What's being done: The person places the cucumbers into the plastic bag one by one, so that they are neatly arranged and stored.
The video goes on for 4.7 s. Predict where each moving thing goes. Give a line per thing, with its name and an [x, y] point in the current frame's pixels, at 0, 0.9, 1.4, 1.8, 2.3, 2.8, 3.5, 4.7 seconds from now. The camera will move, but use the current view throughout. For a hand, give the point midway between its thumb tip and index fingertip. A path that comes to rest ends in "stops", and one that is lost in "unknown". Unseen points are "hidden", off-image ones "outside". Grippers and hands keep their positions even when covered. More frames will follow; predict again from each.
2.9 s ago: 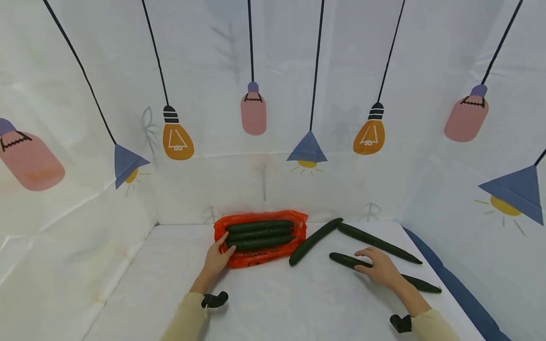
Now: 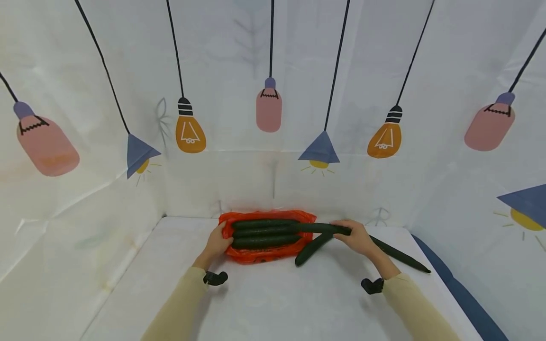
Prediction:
long dark green cucumber: [340, 230] [295, 212] [280, 211] [272, 212] [269, 214] [271, 220] [272, 223] [274, 224]
right hand: [334, 232] [293, 214] [277, 212] [267, 213] [265, 215] [267, 220] [268, 224] [272, 227]

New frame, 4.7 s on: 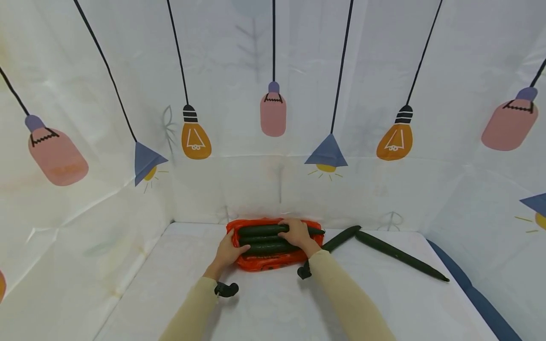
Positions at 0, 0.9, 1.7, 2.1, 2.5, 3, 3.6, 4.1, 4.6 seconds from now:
right hand: [279, 232] [292, 231] [324, 231] [364, 238] [397, 253] [407, 261] [399, 259] [392, 255] [390, 253]

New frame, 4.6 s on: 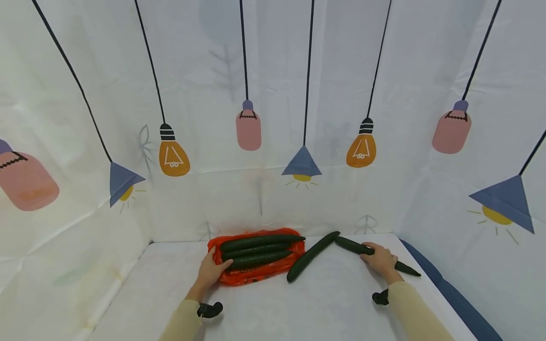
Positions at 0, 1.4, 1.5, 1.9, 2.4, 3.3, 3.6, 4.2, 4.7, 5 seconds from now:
straight dark green cucumber: [378, 255] [368, 242] [364, 240] [348, 236] [329, 234] [300, 234] [290, 235] [272, 239] [261, 244] [260, 246]
right hand: [367, 253] [357, 237] [352, 236] [337, 233] [318, 233] [288, 233] [279, 236] [260, 240] [250, 244] [247, 247]

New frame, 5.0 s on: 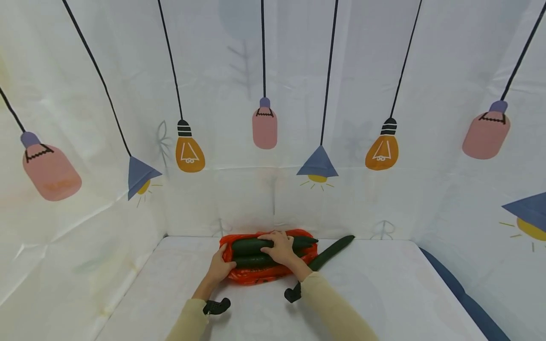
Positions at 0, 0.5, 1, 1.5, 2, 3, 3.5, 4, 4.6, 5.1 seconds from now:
slightly curved dark green cucumber: [324, 256] [324, 256] [324, 256] [324, 256] [324, 256] [324, 256] [326, 258] [325, 270] [314, 285] [308, 289]
right hand: [259, 246] [258, 250] [258, 253] [261, 253] [273, 250] [323, 242] [335, 256] [330, 273] [303, 293] [301, 296]

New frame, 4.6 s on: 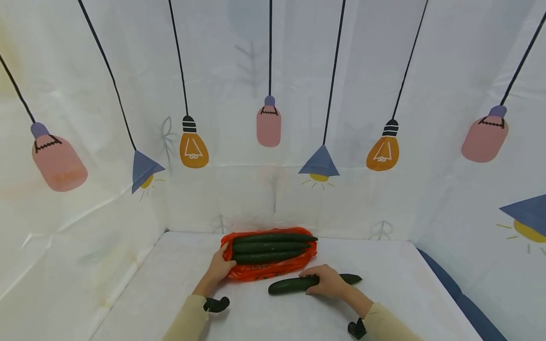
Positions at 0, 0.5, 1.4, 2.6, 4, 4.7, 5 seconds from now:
slightly curved dark green cucumber: [314, 281] [308, 285] [283, 256] [277, 234] stops
right hand: [303, 289] [300, 292] [280, 262] [271, 235] stops

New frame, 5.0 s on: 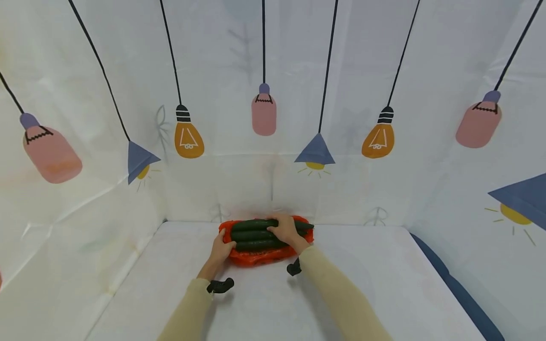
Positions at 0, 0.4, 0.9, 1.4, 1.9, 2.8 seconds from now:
left hand: [227, 238] [227, 238] [227, 239] [227, 237] [230, 234] [197, 236]
right hand: [266, 225] [264, 227] [264, 229] [264, 229] [272, 226] [311, 223]

